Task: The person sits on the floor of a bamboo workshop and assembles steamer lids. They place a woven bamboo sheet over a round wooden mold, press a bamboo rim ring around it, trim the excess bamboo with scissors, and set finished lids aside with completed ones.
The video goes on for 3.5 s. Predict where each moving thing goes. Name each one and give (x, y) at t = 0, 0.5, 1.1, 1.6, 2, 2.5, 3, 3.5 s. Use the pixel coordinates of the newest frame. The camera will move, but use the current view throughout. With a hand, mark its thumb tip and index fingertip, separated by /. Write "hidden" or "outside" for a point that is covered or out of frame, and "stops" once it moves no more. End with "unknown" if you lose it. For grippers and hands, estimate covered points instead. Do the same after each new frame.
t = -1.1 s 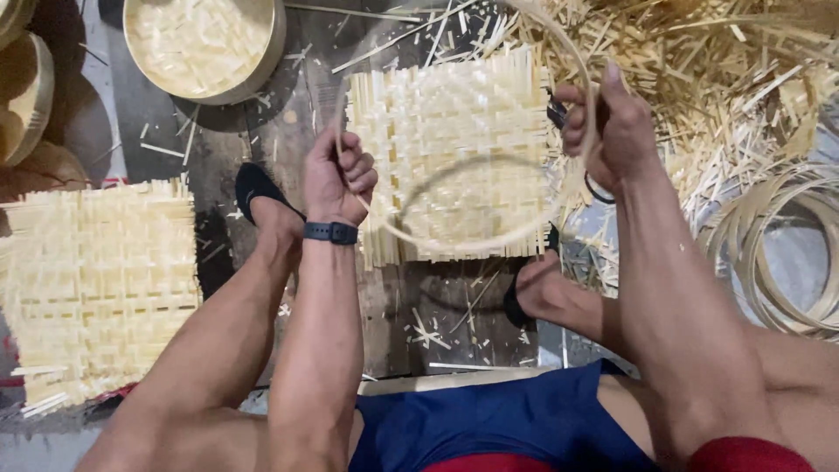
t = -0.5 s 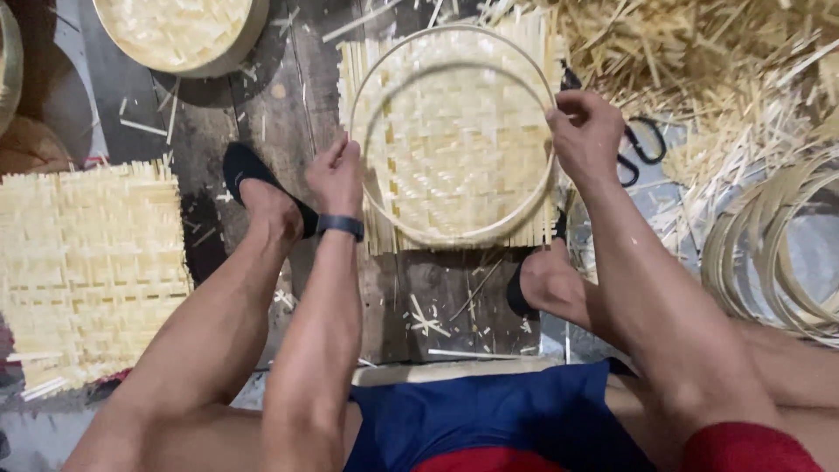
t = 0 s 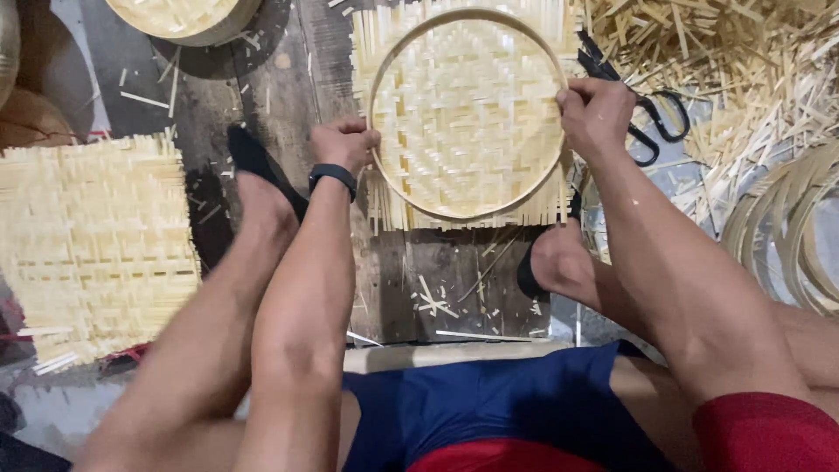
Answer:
thin bamboo rim ring: (468, 114) (473, 127) (474, 127) (500, 109) (494, 123) (499, 131) (499, 133) (524, 111)
woven bamboo sheet: (465, 114) (465, 114) (465, 114) (465, 114) (494, 118) (502, 123) (502, 122) (527, 103)
left hand: (375, 138)/(369, 130) (384, 147)/(375, 134) (392, 107)/(377, 89) outside (476, 17)/(468, 39) (441, 52)/(437, 34) (435, 72)/(422, 41) (381, 103)/(366, 97)
right hand: (563, 96)/(566, 87) (570, 98)/(576, 93) (508, 158)/(527, 113) (470, 157)/(477, 120) (523, 10)/(517, 38) (590, 46)/(594, 41) (463, 219)/(454, 173) (676, 103)/(696, 77)

